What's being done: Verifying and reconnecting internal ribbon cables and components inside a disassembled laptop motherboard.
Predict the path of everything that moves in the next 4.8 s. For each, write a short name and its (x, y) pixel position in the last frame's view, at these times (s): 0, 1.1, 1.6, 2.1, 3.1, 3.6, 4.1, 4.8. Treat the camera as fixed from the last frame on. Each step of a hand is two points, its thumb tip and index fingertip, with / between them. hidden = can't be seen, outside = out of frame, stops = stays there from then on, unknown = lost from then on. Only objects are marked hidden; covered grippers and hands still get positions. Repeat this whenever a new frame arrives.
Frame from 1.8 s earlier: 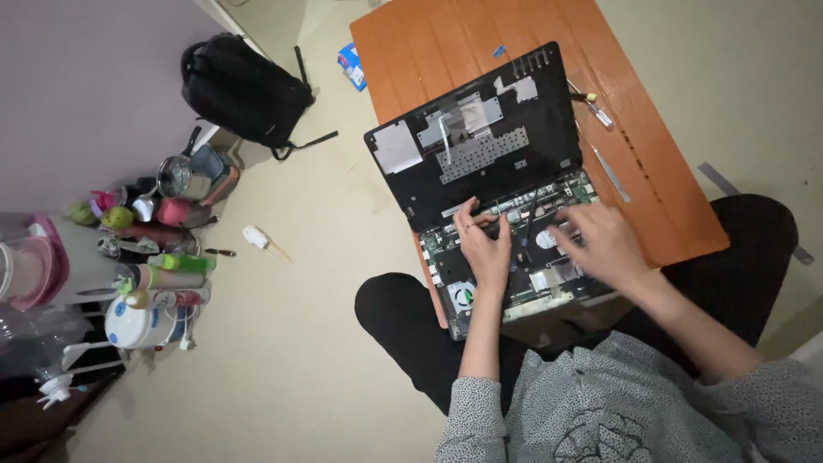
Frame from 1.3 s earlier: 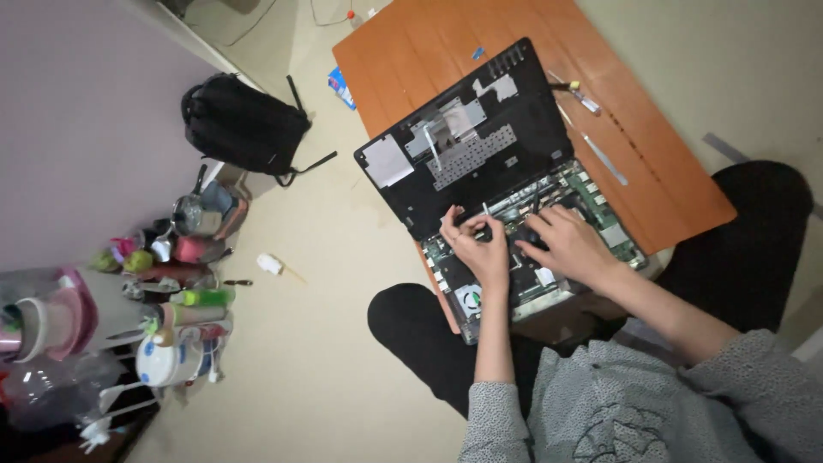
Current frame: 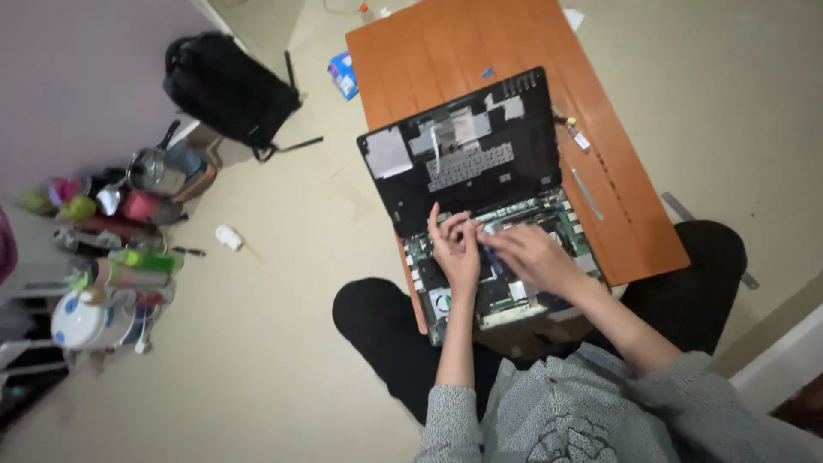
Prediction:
small screwdriver with bluish handle: (487, 246) (536, 243) (534, 242) (532, 239) (538, 236) stops
left hand: (469, 225)/(433, 206) (459, 219)/(458, 204) (406, 236)/(396, 226) (417, 244)/(400, 234) (420, 244)/(405, 231) (420, 244)/(404, 229) (420, 247)/(404, 231) (424, 252)/(410, 238)
right hand: (500, 251)/(484, 240) (543, 250)/(533, 247) (542, 254)/(533, 246) (539, 250)/(532, 245) (541, 241)/(534, 240) stops

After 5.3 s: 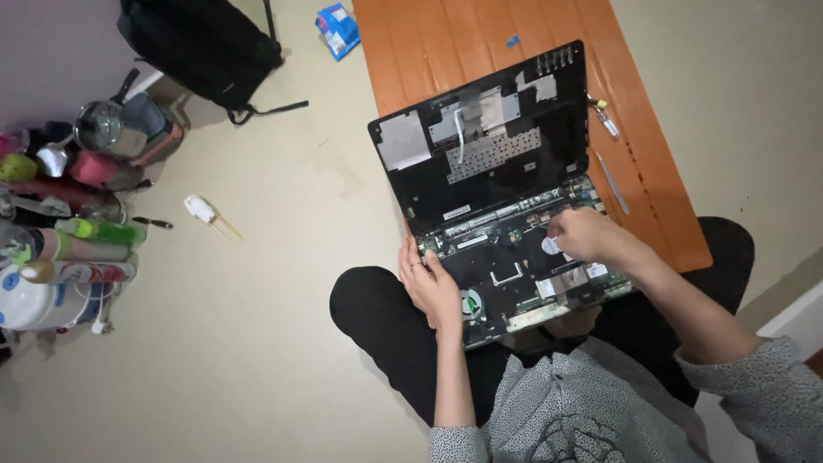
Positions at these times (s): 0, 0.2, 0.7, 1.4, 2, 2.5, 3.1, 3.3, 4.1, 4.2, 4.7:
small screwdriver with bluish handle: (550, 226) (538, 219) (532, 211) (529, 215) (500, 204) (577, 203) (552, 195) (552, 194) (553, 195) (550, 194) (545, 190)
right hand: (563, 239)/(551, 238) (567, 244)/(553, 238) (572, 227)/(555, 217) (564, 228)/(558, 238) (552, 221)/(554, 237) (628, 213)/(624, 233) (597, 224)/(589, 217) (599, 223)/(589, 219) (594, 213)/(605, 234) (592, 211)/(601, 230) (601, 202)/(603, 199)

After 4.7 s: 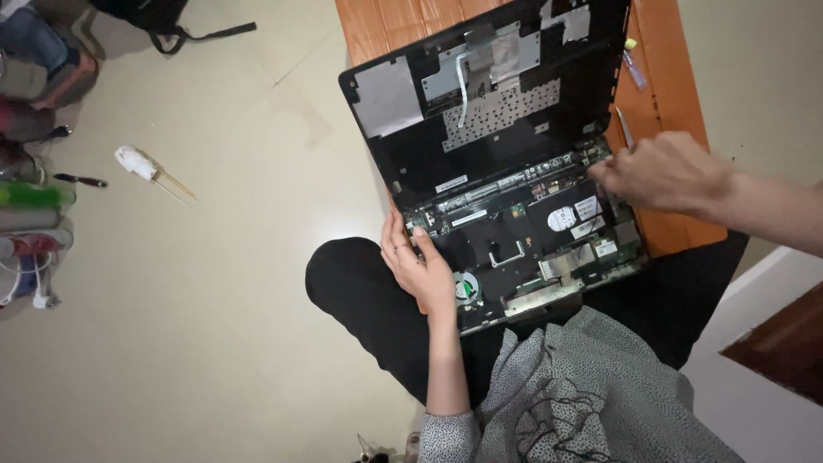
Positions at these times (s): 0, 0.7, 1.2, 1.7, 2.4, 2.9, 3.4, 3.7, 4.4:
small screwdriver with bluish handle: (593, 175) (591, 173) (571, 184) (545, 186) (537, 238) stops
black ribbon cable with blue tab: (564, 183) (564, 183) (564, 183) (567, 175) (569, 165) (585, 173) (600, 178) (628, 160) (607, 162)
left hand: (418, 231)/(401, 212) (417, 229)/(401, 210) (417, 226)/(400, 209) (420, 221)/(401, 205) (437, 219)/(408, 196) (480, 227)/(485, 215) (567, 226)/(553, 195) (565, 228)/(553, 191) (562, 227)/(561, 192)
right hand: (621, 168)/(624, 165) (618, 172)/(616, 174) (607, 172)/(586, 167) (560, 184)/(560, 200) (574, 163)/(572, 152) (590, 165)/(597, 157) (584, 180)/(595, 167) (613, 160)/(626, 153) (578, 163)/(585, 157)

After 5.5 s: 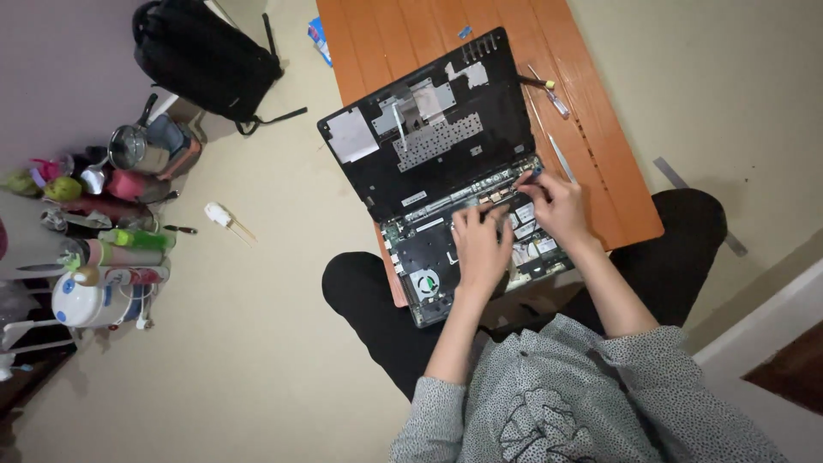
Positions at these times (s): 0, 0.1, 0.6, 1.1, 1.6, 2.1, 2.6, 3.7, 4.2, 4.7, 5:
left hand: (509, 224)/(509, 210) (504, 210)/(504, 199) (517, 201)/(515, 193) (517, 196)/(512, 196) (513, 199)/(511, 196) (516, 201)/(508, 174) (517, 200)/(505, 179) (515, 201)/(516, 173) (517, 200)/(510, 193) (517, 198)/(503, 174) (497, 191)/(495, 159)

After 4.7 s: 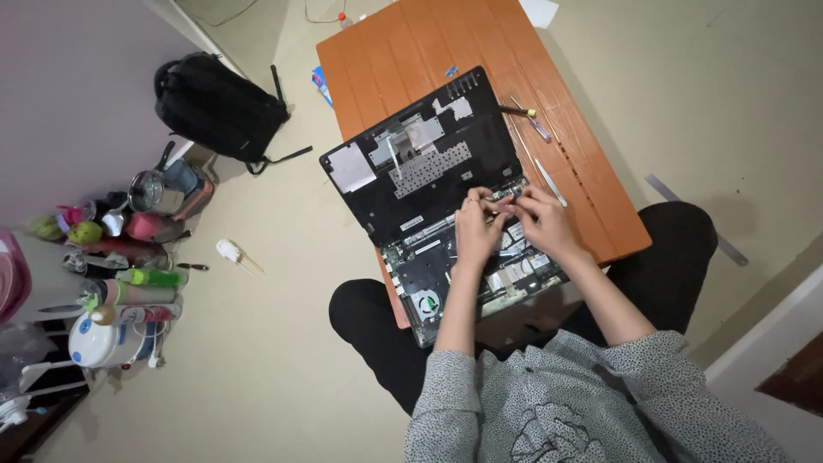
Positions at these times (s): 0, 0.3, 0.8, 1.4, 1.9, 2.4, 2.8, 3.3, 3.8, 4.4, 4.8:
left hand: (508, 218)/(492, 197) (488, 213)/(483, 183) (511, 223)/(500, 208) (509, 227)/(496, 206) (509, 224)/(501, 232) (502, 226)/(497, 211) (508, 228)/(497, 214) (503, 226)/(493, 209) (499, 227)/(490, 196) (507, 227)/(497, 206) (505, 224)/(496, 204)

